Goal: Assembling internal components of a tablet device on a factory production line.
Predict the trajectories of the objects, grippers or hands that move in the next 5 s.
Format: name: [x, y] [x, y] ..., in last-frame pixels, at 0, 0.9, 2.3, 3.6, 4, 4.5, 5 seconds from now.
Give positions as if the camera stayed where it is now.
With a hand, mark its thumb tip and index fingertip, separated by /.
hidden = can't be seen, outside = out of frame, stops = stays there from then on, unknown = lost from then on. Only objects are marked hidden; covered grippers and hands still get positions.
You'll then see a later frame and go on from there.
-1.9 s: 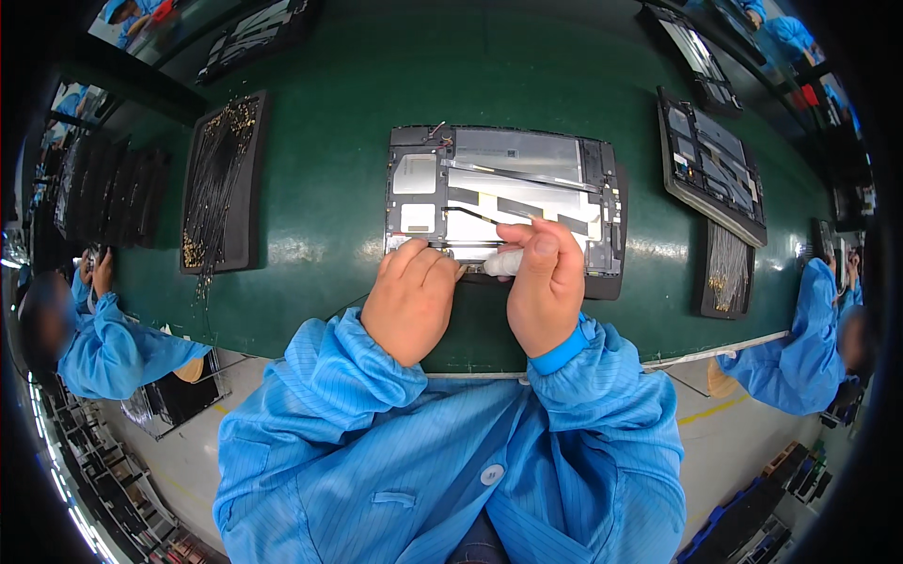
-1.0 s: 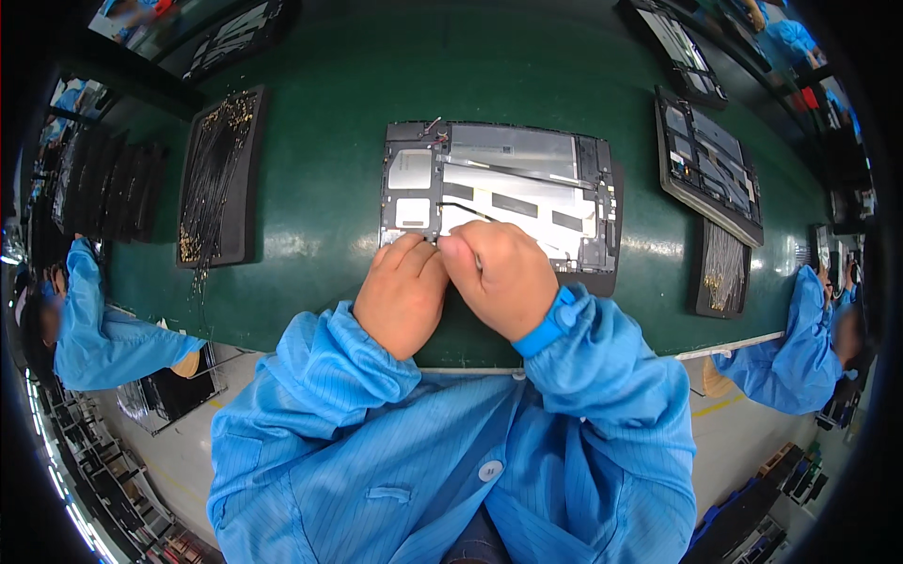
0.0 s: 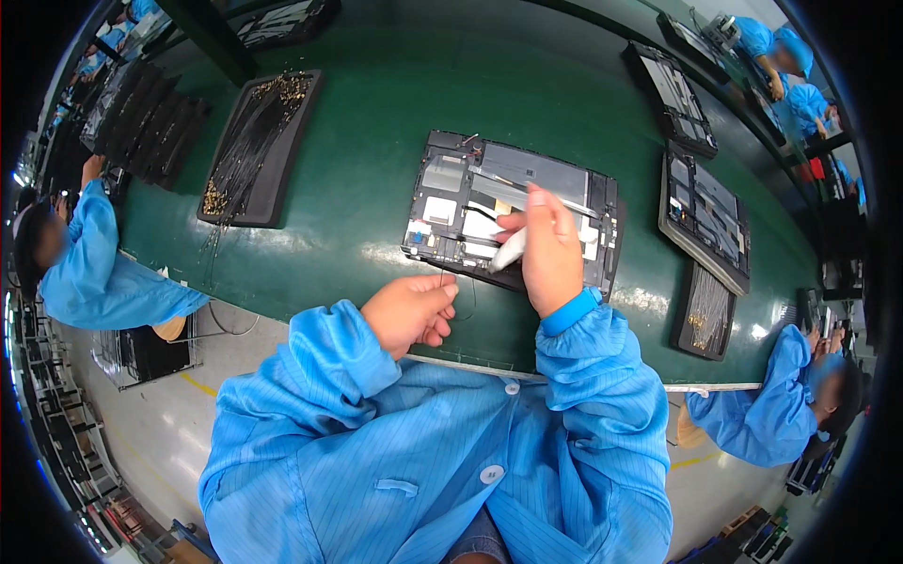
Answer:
open tablet chassis on foam pad: [512, 214] [512, 214] [512, 214] [512, 214] [515, 218] [515, 230] [462, 120]
white-wrapped pressing tool: [511, 250] hidden [593, 318] hidden [593, 353] [596, 358] hidden
thin gray antenna cable: hidden [696, 341] [569, 280] [524, 245] [514, 237] [510, 255] hidden
left hand: [453, 290]/[460, 294] [404, 242]/[437, 269] [535, 286]/[539, 280] [523, 278]/[526, 273] [419, 212]/[400, 200] [404, 178]/[412, 184] [425, 137]/[443, 139]
right hand: [531, 198]/[520, 192] [695, 344]/[699, 342] [627, 267]/[613, 256] [559, 256]/[566, 249] [608, 287]/[609, 280] [601, 294]/[578, 307] [558, 276]/[568, 263]

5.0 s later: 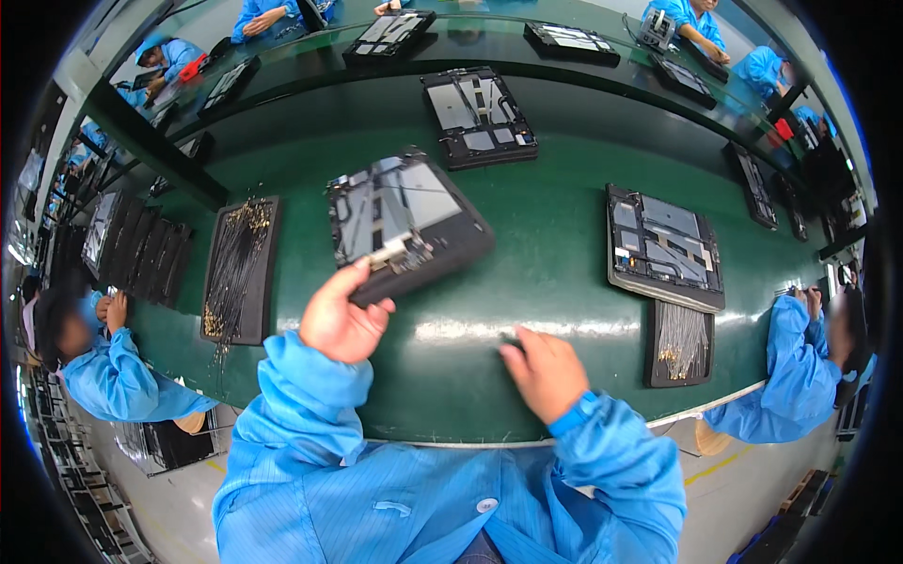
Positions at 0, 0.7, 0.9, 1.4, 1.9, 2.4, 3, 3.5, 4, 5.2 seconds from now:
open tablet chassis on foam pad: [404, 223] [288, 136] stops
open tablet chassis on foam pad: [477, 117] [460, 110] [453, 102] [454, 304] stops
white-wrapped pressing tool: hidden hidden hidden hidden [569, 371] [534, 409] [478, 459] [451, 354] [430, 360] [470, 344]
thin black antenna cable: hidden hidden hidden hidden hidden [298, 298] [327, 400] [323, 369] [324, 366] [410, 371]
left hand: [363, 260]/[380, 257] [421, 124]/[425, 145] [424, 125]/[425, 133] [381, 255]/[394, 246] [252, 278]/[248, 281] [292, 301]/[285, 298] [413, 415]/[419, 403] [404, 369]/[408, 358] [402, 372]/[410, 357] [406, 390]/[408, 378]
right hand: [511, 353]/[521, 338] [558, 371]/[565, 358] [558, 371]/[565, 359] [589, 344]/[593, 335] [578, 357]/[586, 338] [429, 376]/[433, 362] [433, 418]/[433, 426] [470, 329]/[476, 310] [436, 347]/[442, 336] [476, 298]/[476, 287]

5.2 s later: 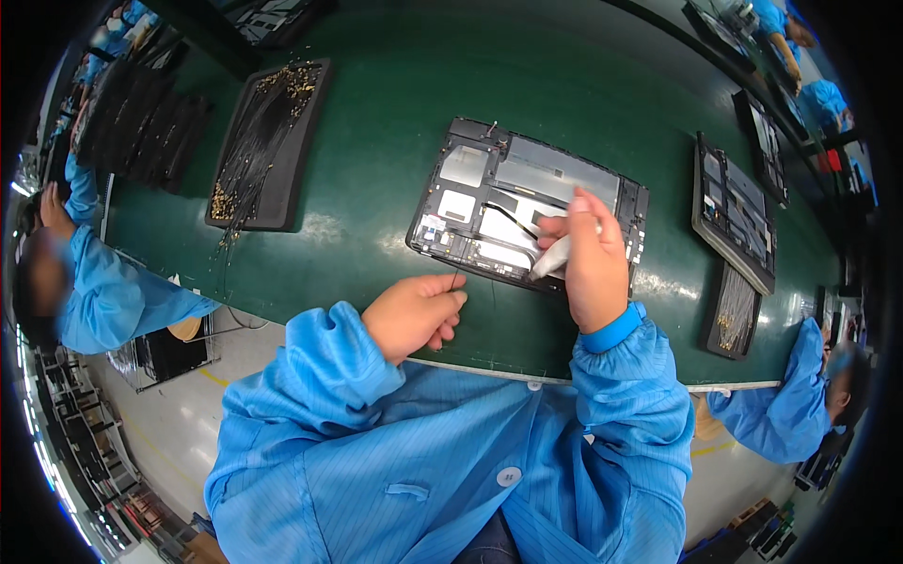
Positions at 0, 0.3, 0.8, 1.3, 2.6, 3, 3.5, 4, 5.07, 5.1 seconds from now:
white-wrapped pressing tool: [553, 257] hidden hidden hidden hidden [605, 320] [602, 297] hidden hidden hidden
thin black antenna cable: [466, 279] [460, 259] hidden hidden hidden hidden hidden hidden hidden hidden
thin gray antenna cable: hidden hidden hidden [726, 328] [559, 380] [453, 272] [454, 267] hidden hidden hidden
left hand: [463, 302]/[459, 288] [465, 282]/[467, 296] [455, 257]/[460, 286] [441, 254]/[450, 279] [535, 386]/[559, 373] [545, 293]/[556, 285] [542, 297]/[552, 287] [534, 296]/[541, 288] [537, 286]/[544, 282] [536, 284]/[543, 280]
right hand: [578, 202]/[565, 193] [469, 219]/[475, 203] [729, 302]/[736, 303] [729, 336]/[722, 343] [570, 392]/[563, 391] [647, 276]/[622, 268] [629, 291]/[626, 277] [576, 273]/[581, 280] [579, 255]/[574, 257] [578, 254]/[574, 255]

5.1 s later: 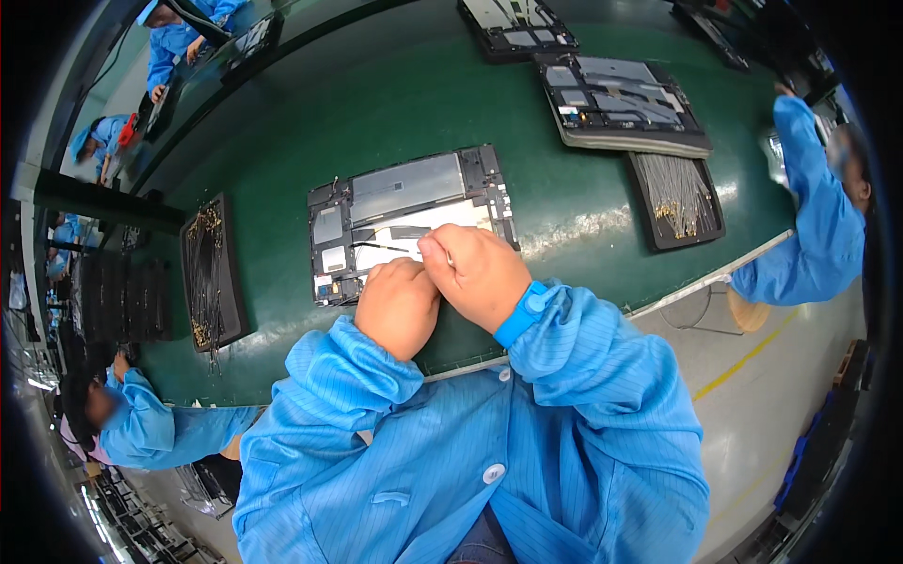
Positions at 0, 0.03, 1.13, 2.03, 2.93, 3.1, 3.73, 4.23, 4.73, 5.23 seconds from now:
open tablet chassis on foam pad: [411, 224] [411, 224] [380, 182] [224, 133] stops
open tablet chassis on foam pad: [515, 25] [515, 25] [515, 25] [515, 25] [436, 21] [437, 13] [458, 259] stops
white-wrapped pressing tool: hidden hidden hidden hidden hidden hidden hidden hidden [555, 308] [475, 346]
thin black antenna cable: hidden hidden hidden hidden hidden hidden hidden hidden [198, 235] [324, 310]
left hand: [432, 289]/[439, 281] [430, 287]/[438, 280] [389, 221]/[406, 225] [402, 41]/[397, 76] [395, 50]/[394, 75] [397, 46]/[403, 59] [329, 236]/[319, 218] [227, 278]/[224, 283] [199, 258]/[200, 259] [293, 326]/[285, 315]
right hand: [427, 247]/[436, 249] [426, 246]/[435, 247] [468, 243]/[476, 243] [580, 255]/[582, 241] [576, 255]/[579, 242] [577, 253]/[580, 240] [579, 236]/[580, 224] [598, 249]/[600, 241] [546, 238]/[541, 230] [428, 302]/[438, 272]

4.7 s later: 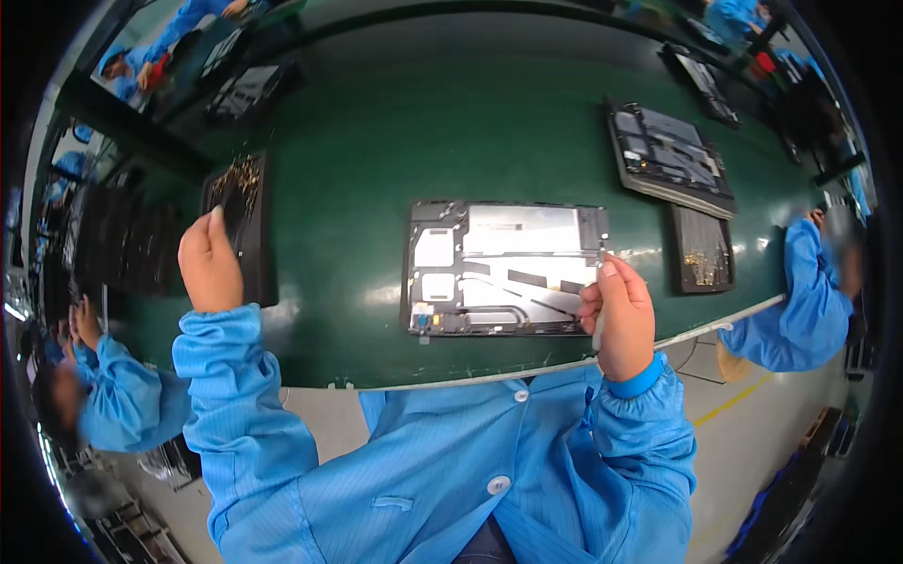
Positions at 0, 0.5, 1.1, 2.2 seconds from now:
white-wrapped pressing tool: [598, 331] [527, 360] [513, 397] [504, 330]
thin black antenna cable: [226, 195] [380, 304] [359, 332] [367, 346]
left hand: [223, 220]/[222, 223] [339, 316]/[335, 303] [445, 359]/[451, 329] [462, 348]/[462, 335]
right hand: [604, 266]/[592, 258] [494, 311]/[492, 283] [482, 347]/[470, 356] [520, 322]/[519, 301]

